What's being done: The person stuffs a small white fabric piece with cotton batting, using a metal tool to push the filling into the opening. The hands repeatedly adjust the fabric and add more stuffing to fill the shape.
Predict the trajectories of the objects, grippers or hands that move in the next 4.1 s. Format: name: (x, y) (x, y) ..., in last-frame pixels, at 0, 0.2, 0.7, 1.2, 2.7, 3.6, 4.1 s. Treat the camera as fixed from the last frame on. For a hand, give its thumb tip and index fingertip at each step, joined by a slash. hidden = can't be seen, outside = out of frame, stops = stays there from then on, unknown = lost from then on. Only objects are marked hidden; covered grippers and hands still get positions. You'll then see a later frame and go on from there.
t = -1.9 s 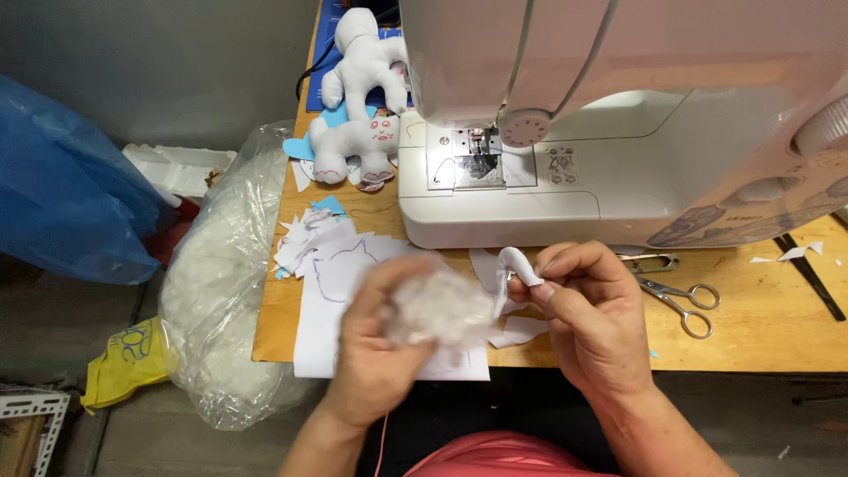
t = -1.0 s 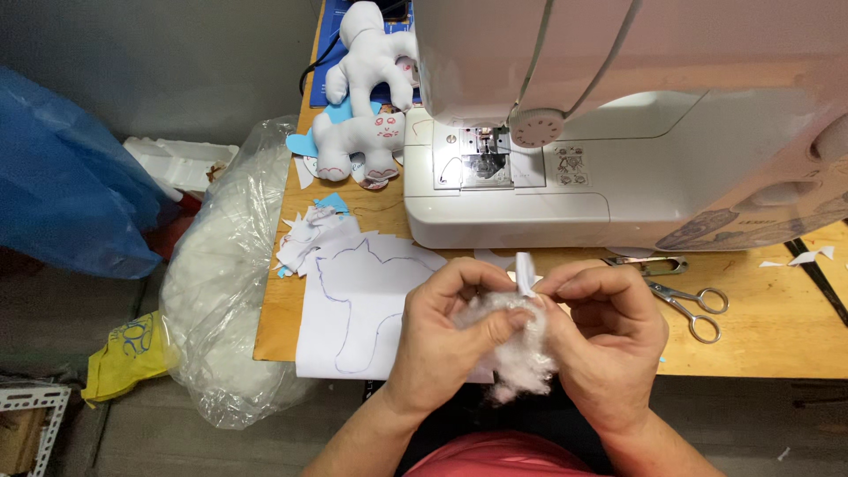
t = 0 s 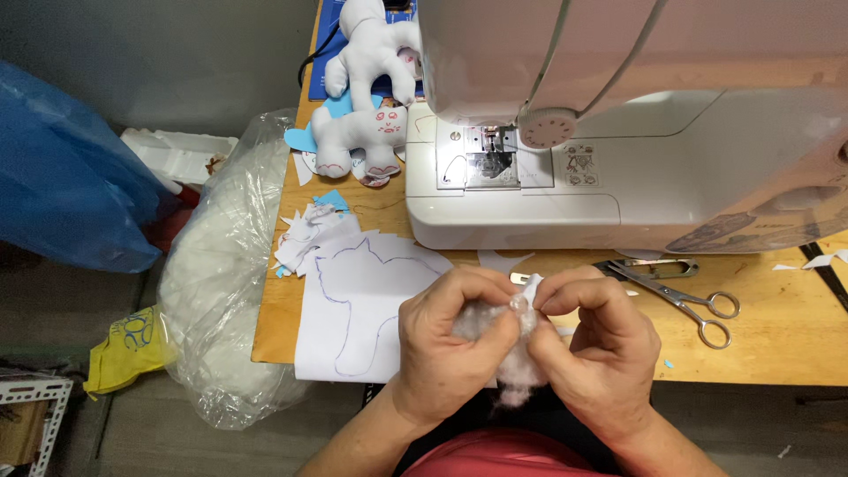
wad of cotton batting: (506, 344) (513, 355) (506, 357) (505, 340) (531, 357) (528, 356) (521, 353)
left hand: (513, 309)/(504, 303) (516, 323)/(528, 310) (522, 320)/(517, 297) (516, 297)/(524, 280) (530, 319)/(540, 305) (517, 329)/(524, 301) (517, 314)/(518, 307)
right hand: (534, 319)/(554, 315) (538, 312)/(559, 311) (542, 325)/(561, 324) (541, 318)/(558, 321) (555, 318)/(585, 322) (556, 332)/(576, 333) (550, 331)/(555, 327)

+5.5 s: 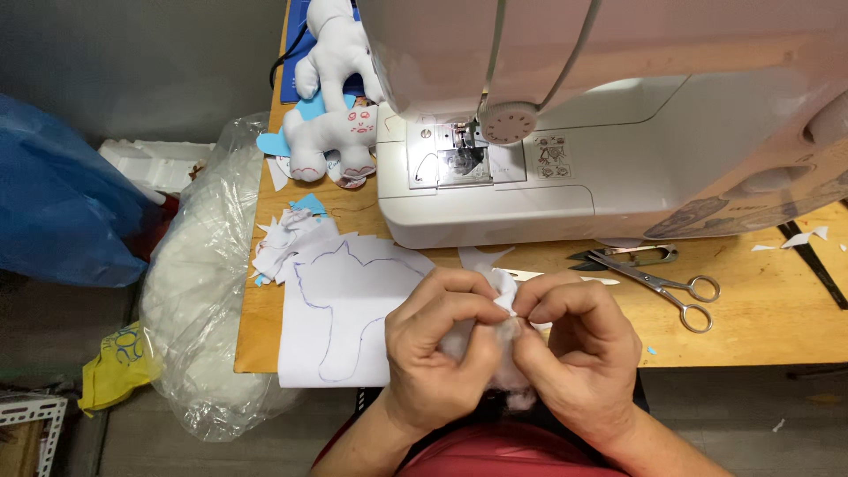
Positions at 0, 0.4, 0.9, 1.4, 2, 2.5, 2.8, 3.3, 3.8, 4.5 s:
small white fabric tube: (504, 289) (501, 293) (460, 278) (472, 267) (482, 260) (484, 252) (488, 261) (492, 256) (511, 257) (462, 254)
wad of cotton batting: (498, 355) (485, 353) (474, 335) (488, 322) (503, 318) (496, 316) (498, 316) (498, 304) (511, 313) (488, 321)
slim metal stuffing tool: (559, 277) (559, 277) (546, 276) hidden hidden (521, 296) (517, 296) hidden hidden hidden
left hand: (487, 322)/(500, 314) (488, 312)/(491, 297) (457, 296)/(457, 292) (467, 284)/(464, 280) (476, 276)/(472, 272) (477, 269)/(475, 267) (478, 275)/(477, 271) (484, 273)/(492, 261) (479, 299)/(465, 272) (473, 262)/(463, 255)
right hand: (516, 326)/(541, 324) (513, 331)/(536, 333) (558, 289)/(555, 276) (553, 293)/(564, 285) (572, 318)/(545, 274) (534, 316)/(504, 264) (532, 315)/(502, 273) (534, 315)/(509, 274) (553, 311)/(537, 281) (527, 299)/(496, 260)

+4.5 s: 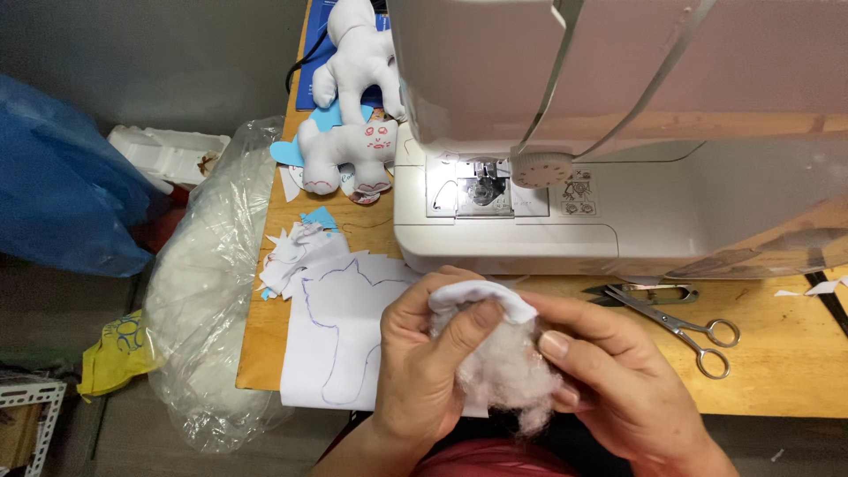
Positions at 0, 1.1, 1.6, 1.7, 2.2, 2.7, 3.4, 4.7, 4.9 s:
small white fabric tube: (484, 293) (478, 309) (485, 323) (488, 328) (465, 315) (484, 322) (489, 335) (501, 332) (481, 312)
wad of cotton batting: (507, 367) (517, 365) (527, 377) (527, 382) (514, 366) (535, 365) (534, 380) (539, 379) (523, 361)
left hand: (496, 307)/(486, 298) (509, 321)/(507, 295) (518, 331)/(517, 317) (525, 338)/(523, 327) (499, 323)/(498, 314) (520, 334)/(520, 311) (526, 345)/(524, 328) (535, 334)/(536, 323) (514, 318)/(513, 304)
right hand: (548, 345)/(518, 298) (558, 344)/(535, 320) (557, 349)/(551, 342) (559, 352)/(554, 349) (606, 344)/(596, 325) (573, 351)/(567, 339) (589, 353)/(572, 330) (589, 353)/(577, 344) (609, 341)/(596, 335)

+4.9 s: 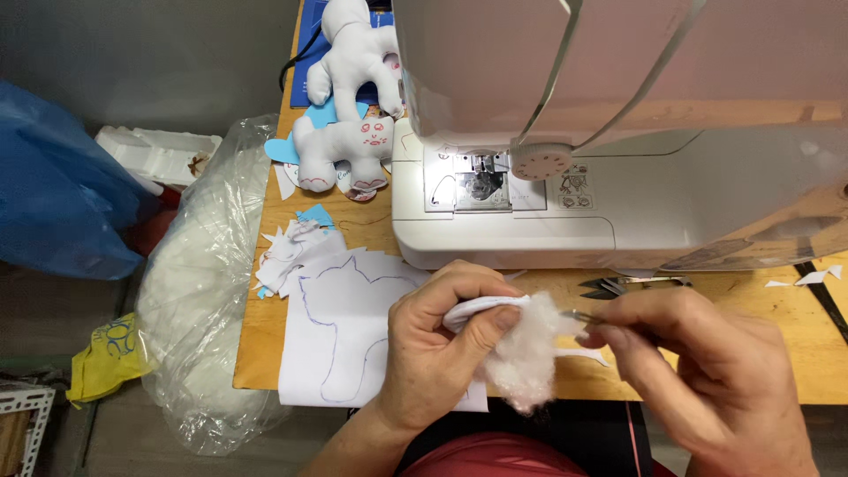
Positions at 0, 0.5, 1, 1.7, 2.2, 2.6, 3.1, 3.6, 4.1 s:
small white fabric tube: (481, 306) (503, 325) (501, 327) (503, 319) (482, 320) (481, 315) (498, 326) (487, 312) (501, 318)
wad of cotton batting: (525, 354) (540, 372) (534, 377) (537, 372) (520, 375) (516, 373) (529, 377) (518, 372) (527, 376)
slim metal stuffing tool: (590, 319) hidden hidden (606, 314) (579, 325) (557, 334) (630, 333) (728, 332) (664, 307)
left hand: (515, 311)/(514, 297) (540, 336)/(535, 318) (539, 337)/(534, 318) (539, 338)/(528, 307) (513, 341)/(512, 322) (513, 328)/(509, 311) (529, 335)/(526, 319) (516, 328)/(513, 305) (525, 334)/(524, 311)
right hand: (609, 333)/(595, 327) (584, 338)/(577, 341) (565, 342)/(555, 317) (567, 333)/(576, 324) (595, 315)/(566, 284) (574, 351)/(546, 335) (575, 340)/(549, 330) (765, 357)/(738, 347) (645, 323)/(661, 304)

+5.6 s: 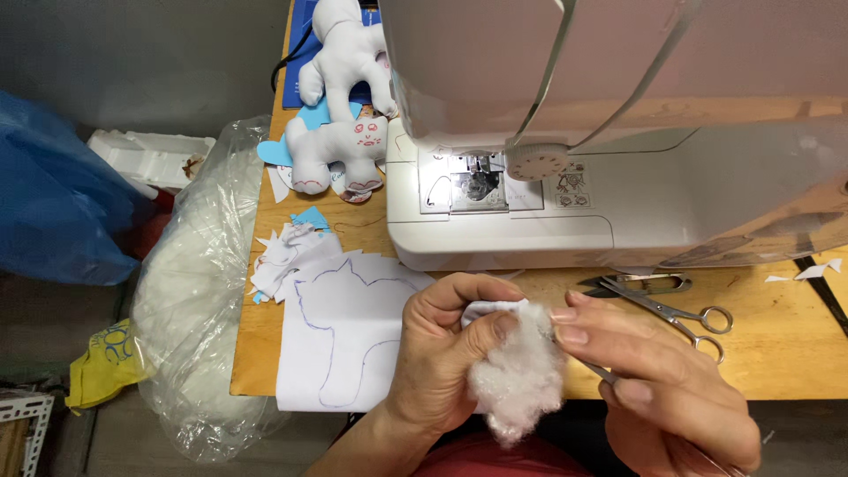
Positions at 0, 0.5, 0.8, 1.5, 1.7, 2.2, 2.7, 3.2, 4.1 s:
small white fabric tube: (490, 309) (494, 319) (500, 322) (504, 324) (508, 328) (492, 315) (481, 315) (483, 315) (520, 335)
wad of cotton batting: (517, 371) (533, 376) (542, 377) (542, 383) (544, 390) (523, 374) (518, 368) (519, 373) (549, 391)
slim metal stuffing tool: (629, 391) (676, 328) (671, 322) (673, 364) (640, 359) (588, 331) (603, 307) (569, 328) hidden
left hand: (515, 324)/(509, 299) (523, 334)/(514, 309) (532, 336)/(523, 313) (537, 338)/(529, 316) (543, 342)/(530, 322) (518, 332)/(510, 308) (509, 335)/(501, 309) (511, 332)/(503, 308) (563, 358)/(557, 322)
right hand: (626, 405)/(632, 388) (645, 339)/(671, 326) (644, 336)/(667, 321) (626, 360)/(650, 349) (601, 362)/(603, 351) (619, 341)/(583, 305) (615, 334)/(601, 311) (601, 342)/(577, 324) (592, 347)/(581, 323)

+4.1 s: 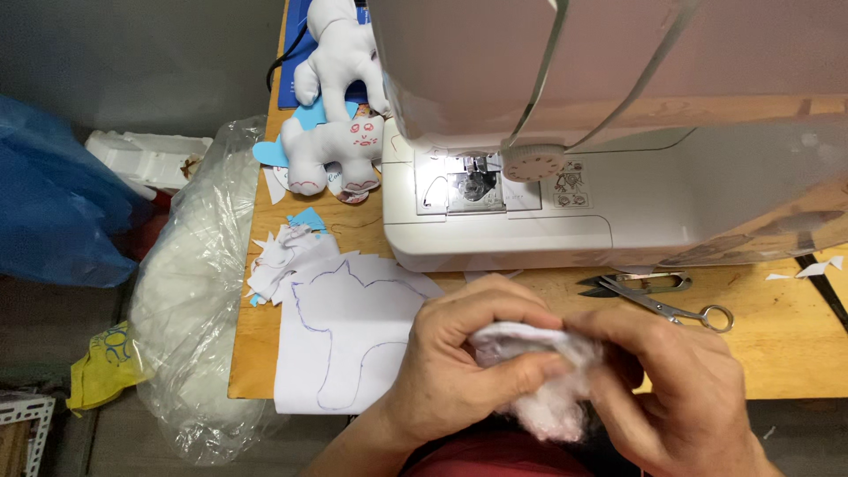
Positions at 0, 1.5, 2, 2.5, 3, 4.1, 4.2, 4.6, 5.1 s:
small white fabric tube: (519, 337) (494, 318) (459, 286) (464, 290) (474, 296) (484, 287) (487, 290) (502, 269) (465, 275)
wad of cotton batting: (549, 394) (537, 361) (498, 336) (505, 349) (515, 357) (514, 348) (516, 351) (511, 337) (510, 366)
left hand: (563, 360)/(557, 324) (531, 323)/(533, 302) (489, 294)/(492, 273) (497, 301)/(501, 281) (510, 308)/(513, 289) (522, 338)/(513, 286) (521, 325)/(516, 299) (505, 328)/(488, 312) (498, 302)/(494, 289)
right hand: (593, 349)/(581, 324) (584, 328)/(576, 305) (568, 324)/(527, 285) (584, 326)/(563, 311) (592, 335)/(565, 325) (549, 326)/(541, 296) (547, 329)/(541, 300) (546, 317)/(541, 289) (533, 328)/(527, 305)

